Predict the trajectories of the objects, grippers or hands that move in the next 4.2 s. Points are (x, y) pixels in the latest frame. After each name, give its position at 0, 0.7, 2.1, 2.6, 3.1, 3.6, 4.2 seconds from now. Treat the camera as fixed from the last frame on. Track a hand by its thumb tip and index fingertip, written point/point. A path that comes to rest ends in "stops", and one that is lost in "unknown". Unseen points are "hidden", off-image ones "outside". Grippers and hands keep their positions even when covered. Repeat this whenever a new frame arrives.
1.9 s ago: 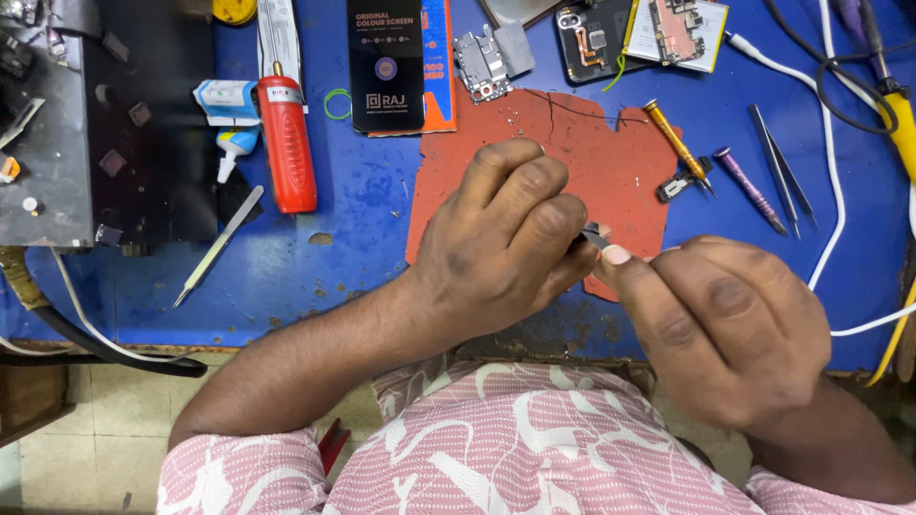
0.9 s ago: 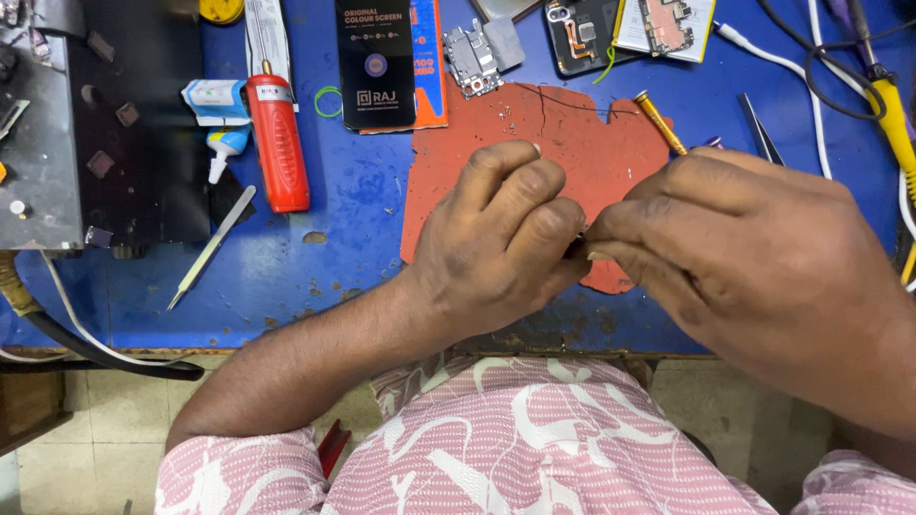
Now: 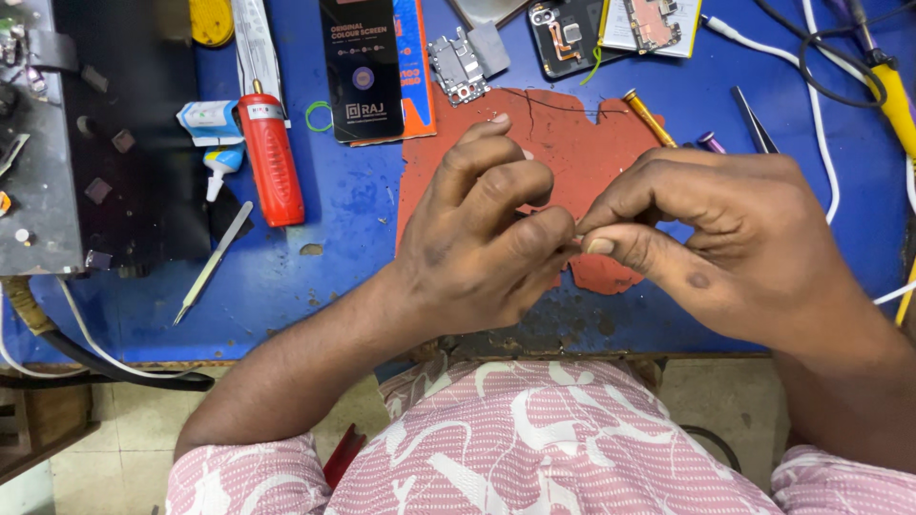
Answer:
phone display panel with orange flex cable: hidden hidden hidden (523, 199) (473, 173) (525, 202) (540, 207)
grey and black phone frame: hidden hidden (548, 218) (539, 194) (503, 163) (527, 185) (507, 182)
small steel scalpel blade: (577, 237) (553, 233) hidden hidden (512, 250) (597, 231) (573, 199)
left hand: (576, 244)/(565, 225) (582, 256)/(544, 216) (559, 218)/(538, 198) (548, 202)/(528, 169) (515, 163)/(469, 146) (468, 139)/(441, 118) (526, 232)/(538, 197)
right hand: (599, 233)/(603, 229) (569, 245)/(588, 232) (554, 247)/(564, 248) (556, 257)/(549, 249) (537, 254)/(538, 250) (618, 236)/(631, 234) (601, 206)/(591, 193)

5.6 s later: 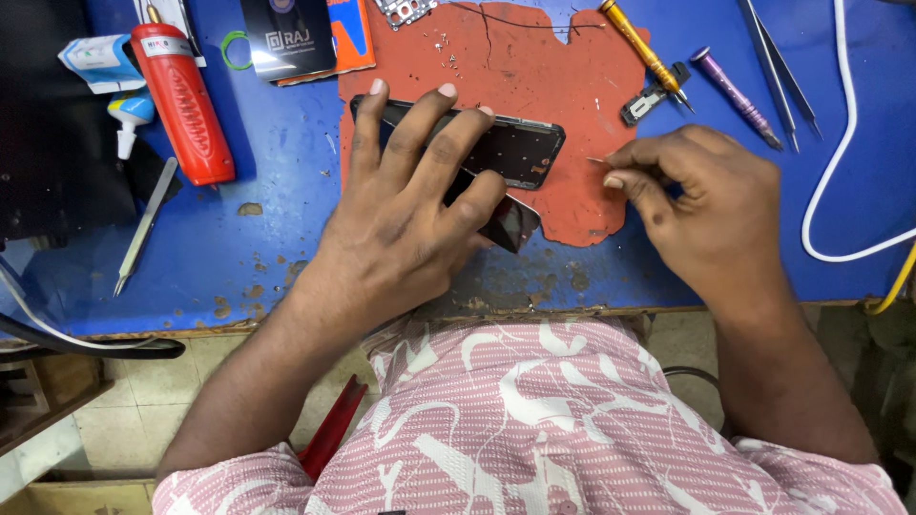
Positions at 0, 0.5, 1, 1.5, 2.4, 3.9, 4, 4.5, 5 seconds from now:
phone display panel with orange flex cable: (484, 209) (430, 177) (423, 198) (399, 199) (387, 187) (290, 187) (295, 186) (306, 197) (258, 214)
grey and black phone frame: (472, 145) (469, 137) (550, 189) (566, 197) (687, 204) (699, 172) (707, 165) (682, 169) (639, 112)
small steel scalpel blade: (598, 160) hidden hidden hidden hidden hidden hidden (612, 180) (612, 180)
left hand: (481, 242)/(488, 182) (470, 228)/(407, 139) (452, 273)/(417, 144) (378, 272)/(381, 131) (332, 284)/(316, 120) (246, 264)/(181, 134) (246, 264)/(190, 130) (269, 282)/(211, 142) (177, 189)/(232, 148)
right hand: (611, 168)/(619, 158) (574, 212)/(604, 126) (515, 295)/(554, 126) (506, 292)/(573, 146) (591, 264)/(687, 121) (617, 229)/(735, 79) (636, 233)/(727, 64) (685, 239)/(674, 93) (720, 184)/(609, 117)

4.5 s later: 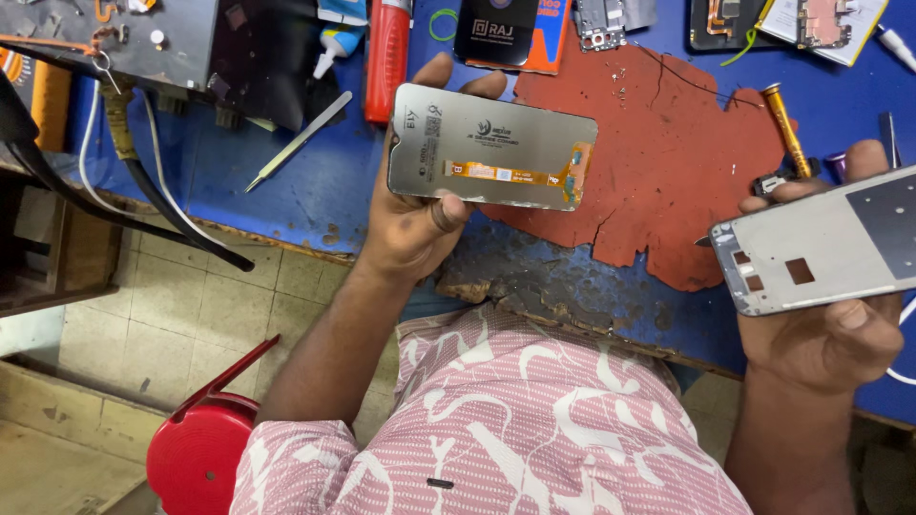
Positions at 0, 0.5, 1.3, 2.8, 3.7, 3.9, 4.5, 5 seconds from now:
phone display panel with orange flex cable: (491, 149) (414, 152) (477, 140) (463, 129) stops
grey and black phone frame: (847, 240) (833, 177) (618, 242) (624, 164) (670, 209) (670, 206) (699, 190) (696, 188)
small steel scalpel blade: (704, 242) (704, 242) (704, 242) (688, 230) (746, 241) (682, 241) (614, 253) (609, 258)
left hand: (461, 209)/(439, 70) (381, 101)/(423, 85) (449, 135)/(455, 77) (576, 220)/(583, 107) (613, 253)/(654, 131) (606, 252)/(641, 129) (609, 239)/(643, 125) (609, 235)/(638, 126)
right hand: (838, 301)/(854, 173) (901, 261)/(790, 173) (668, 285)/(653, 227) (742, 243)/(744, 215) (759, 231)/(778, 219) (700, 231)/(709, 214) (629, 227)/(639, 208) (622, 227)/(634, 212)

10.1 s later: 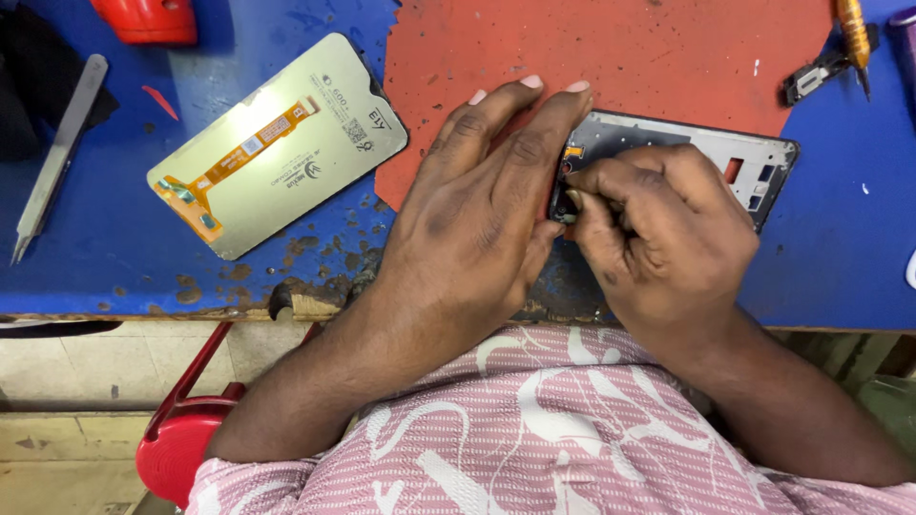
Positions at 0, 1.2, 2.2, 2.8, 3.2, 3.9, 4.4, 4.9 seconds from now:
grey and black phone frame: (674, 163) (674, 164) (676, 167) (677, 169) (686, 179) (685, 176) (674, 179) (684, 180)
small steel scalpel blade: (567, 187) (565, 196) (559, 224) (577, 218) (631, 181) (604, 175) (613, 128) (598, 134)
left hand: (557, 222)/(579, 87) (557, 225)/(578, 91) (543, 232)/(581, 94) (545, 234)/(581, 95) (552, 236)/(593, 88) (557, 230)/(589, 78) (576, 247)/(575, 139) (562, 231)/(582, 207)
right hand: (583, 196)/(594, 183) (575, 205)/(589, 193) (569, 225)/(577, 205) (598, 219)/(605, 205) (646, 188)/(648, 154) (614, 186)/(612, 160) (628, 137)/(631, 118) (612, 139)/(622, 121)

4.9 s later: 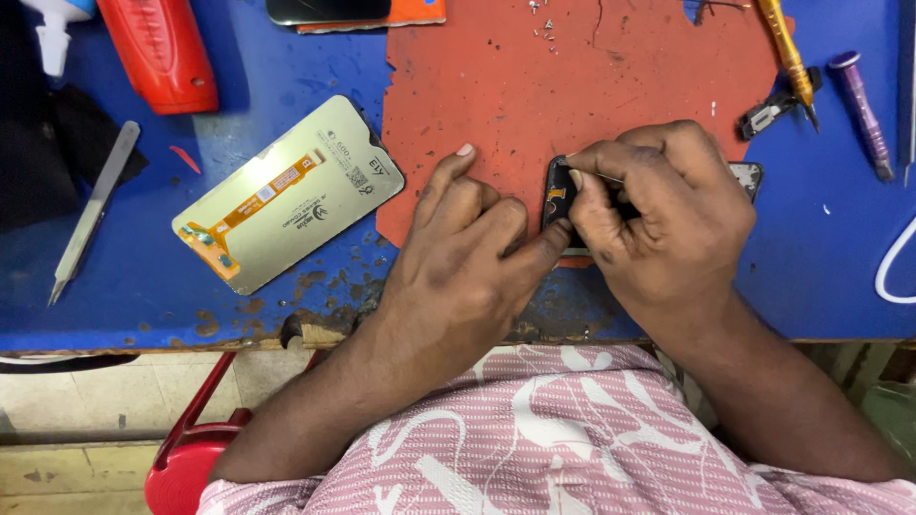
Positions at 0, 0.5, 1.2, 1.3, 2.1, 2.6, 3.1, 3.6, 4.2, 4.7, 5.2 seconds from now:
small steel scalpel blade: (570, 169) (569, 169) (562, 169) (562, 168) (556, 164) (553, 175) (554, 174) (549, 174) (545, 195) (547, 184) (546, 194)
right hand: (583, 173)/(589, 157) (574, 175)/(583, 156) (572, 174)/(579, 162) (571, 174)/(578, 163) (568, 164)/(576, 159) (563, 174)/(571, 169) (563, 172)/(570, 164) (560, 174)/(562, 167) (557, 189)/(560, 179) (559, 186)/(565, 176) (560, 192)/(563, 183)

